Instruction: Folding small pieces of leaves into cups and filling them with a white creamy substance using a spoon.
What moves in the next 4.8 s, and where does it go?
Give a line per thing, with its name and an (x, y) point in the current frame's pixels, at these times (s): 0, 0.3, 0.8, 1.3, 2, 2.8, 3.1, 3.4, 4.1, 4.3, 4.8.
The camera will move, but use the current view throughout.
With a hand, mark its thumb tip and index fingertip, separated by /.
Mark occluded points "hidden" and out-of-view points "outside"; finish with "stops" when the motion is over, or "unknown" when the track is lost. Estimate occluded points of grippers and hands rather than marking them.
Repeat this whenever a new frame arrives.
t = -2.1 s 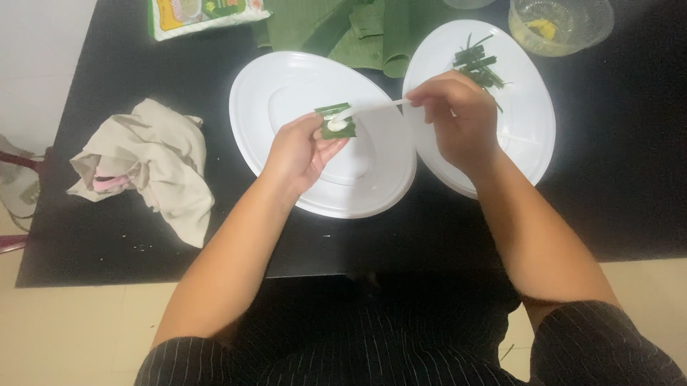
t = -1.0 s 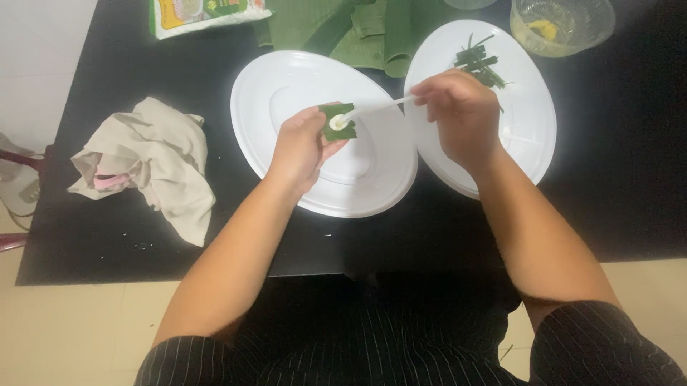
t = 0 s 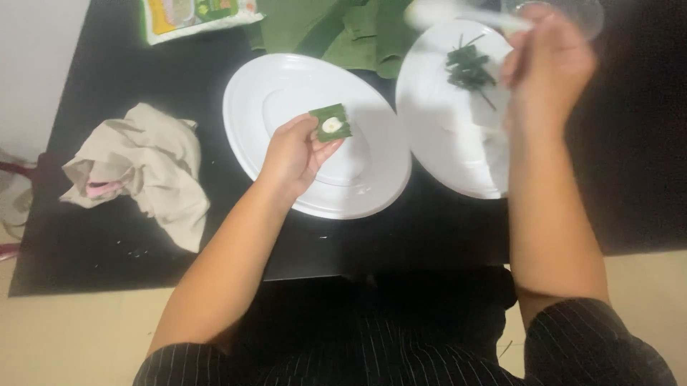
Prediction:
white plastic spoon: (472, 15) (618, 11) (563, 40) stops
small square of banana leaf: (331, 123) (331, 123) (330, 123) (337, 130) (334, 131) (346, 137) (348, 136) (344, 136) (344, 140) (344, 139) (338, 134)
left hand: (316, 121)/(333, 116) (317, 122)/(333, 119) (329, 129)/(338, 111) (336, 130)/(345, 114) (336, 140)/(340, 111) (339, 137)/(344, 119) (338, 136)/(343, 120) (344, 144)/(345, 126) (344, 142)/(346, 130) (342, 142)/(343, 131) (342, 138)/(341, 123)
right hand: (543, 20)/(527, 17) (640, 27)/(626, 30) (643, 15)/(645, 13) (354, 121)/(346, 109) (348, 133)/(344, 127) (357, 129)/(348, 120) (357, 128)/(347, 120) (354, 139)/(347, 125) (354, 137)/(348, 128) (354, 137)/(348, 127) (351, 132)/(345, 123)

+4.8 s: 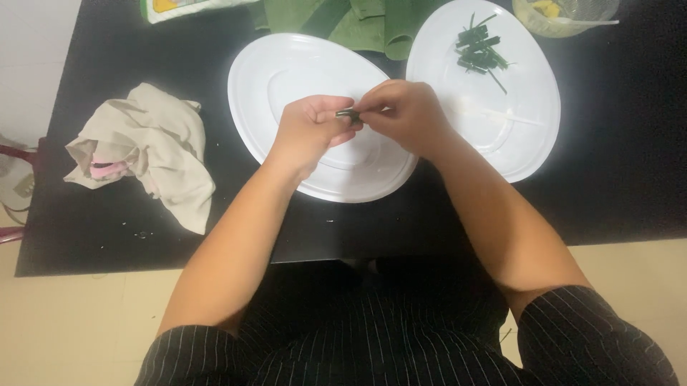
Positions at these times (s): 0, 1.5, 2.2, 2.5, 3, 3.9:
small square of banana leaf: (349, 115) (355, 108) (349, 95) (323, 78) (305, 60) (344, 70)
left hand: (353, 118)/(351, 104) (357, 114)/(348, 104) (345, 101)/(345, 94) (319, 85)/(320, 78) (296, 71)/(301, 66) (330, 81)/(336, 61)
right hand: (362, 112)/(356, 103) (361, 114)/(361, 104) (512, 21)/(508, 23) (408, 31)/(404, 33) outside outside

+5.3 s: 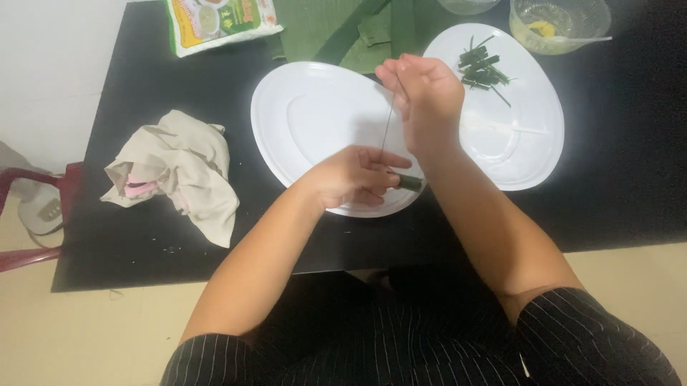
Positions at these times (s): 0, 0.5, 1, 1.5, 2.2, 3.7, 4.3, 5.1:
small square of banana leaf: (406, 182) (339, 88) (343, 101) (363, 120) (363, 127) (350, 152) (349, 152) (339, 130)
thin leaf-fibre tie: (388, 127) (347, 96) (351, 110) (353, 104) (335, 117) (360, 120) (361, 121) (339, 127)
left hand: (395, 180)/(403, 166) (332, 101)/(307, 134) (339, 112)/(308, 133) (349, 121)/(338, 132) (357, 117)/(363, 104) (346, 135)/(349, 115) (346, 122)/(353, 136) (341, 136)/(335, 107)
right hand: (402, 65)/(400, 61) (368, 88)/(369, 87) (358, 104)/(356, 109) (370, 98)/(367, 101) (364, 107)/(363, 111) (356, 126)/(356, 132) (356, 130)/(351, 135) (349, 127)/(346, 134)

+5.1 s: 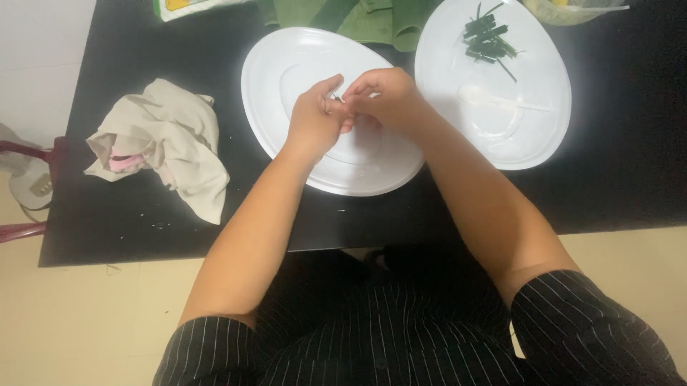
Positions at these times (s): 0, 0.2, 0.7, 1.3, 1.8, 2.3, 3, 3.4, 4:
left hand: (341, 109)/(336, 78) (342, 107)/(334, 81) (334, 102)/(335, 87) (336, 102)/(335, 86) (335, 99)/(335, 84) (335, 103)/(336, 85) (334, 101)/(337, 85) (335, 98)/(336, 85) (330, 100)/(332, 83)
right hand: (349, 99)/(347, 106) (351, 93)/(350, 102) (344, 113)/(345, 119) (345, 108)/(348, 110) (345, 103)/(346, 105) (342, 105)/(344, 106) (342, 99)/(342, 106) (342, 107)/(344, 105) (347, 91)/(350, 101)

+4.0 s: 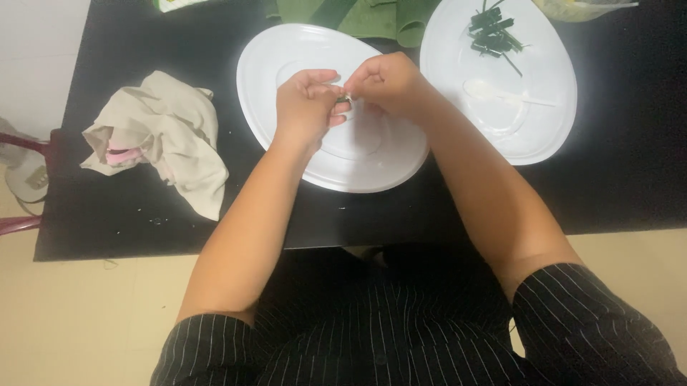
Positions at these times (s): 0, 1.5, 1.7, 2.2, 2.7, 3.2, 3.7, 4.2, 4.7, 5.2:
small square of banana leaf: (342, 100) (346, 70) (346, 72) (342, 74) (347, 74) (351, 64) (347, 78) (351, 76) (348, 91) (352, 79)
thin leaf-fibre tie: (347, 95) (347, 86) (347, 87) (344, 94) (350, 91) (346, 83) (343, 63) (342, 93) (352, 84) (350, 64)
left hand: (332, 94)/(334, 77) (323, 89)/(334, 85) (336, 69)/(331, 90) (335, 76)/(326, 88) (343, 73)/(335, 88) (336, 76)/(346, 76) (326, 69)/(330, 50) (337, 74)/(338, 59) (332, 89)/(344, 85) (332, 76)/(337, 61)
right hand: (350, 85)/(352, 95) (365, 60)/(380, 78) (364, 64)/(378, 81) (355, 78)/(357, 77) (362, 75)/(365, 79) (361, 71)/(363, 73) (358, 80)/(376, 91) (359, 80)/(377, 88) (353, 98)/(369, 103) (354, 78)/(377, 85)

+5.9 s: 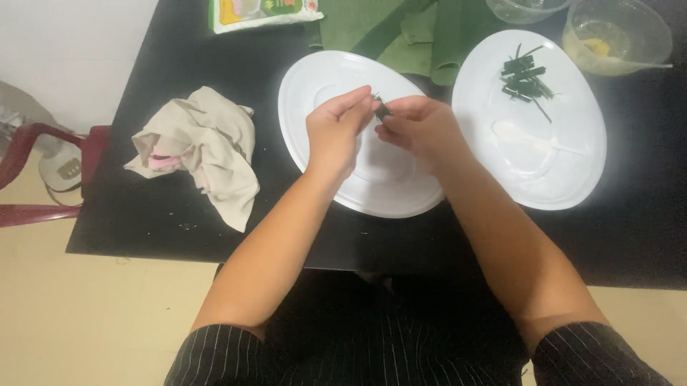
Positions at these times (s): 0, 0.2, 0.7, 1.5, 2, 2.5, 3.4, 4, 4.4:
small square of banana leaf: (382, 110) (379, 119) (380, 120) (387, 130) stops
thin leaf-fibre tie: (376, 96) (385, 99) (387, 100) (396, 107) (386, 99) (377, 107) (383, 103) hidden hidden
left hand: (370, 100)/(369, 87) (378, 103)/(378, 90) (376, 105)/(379, 93) (387, 111)/(394, 108) (374, 105)/(374, 87) (379, 107)/(373, 84) (386, 107)/(385, 100) stops
right hand: (383, 118)/(383, 108) (382, 111)/(383, 112) (400, 95)/(399, 97) (404, 99)/(404, 106) (404, 94)/(401, 102) (388, 108)/(390, 109) (389, 106)/(388, 107) (389, 111)/(391, 109) (391, 111)/(388, 114)

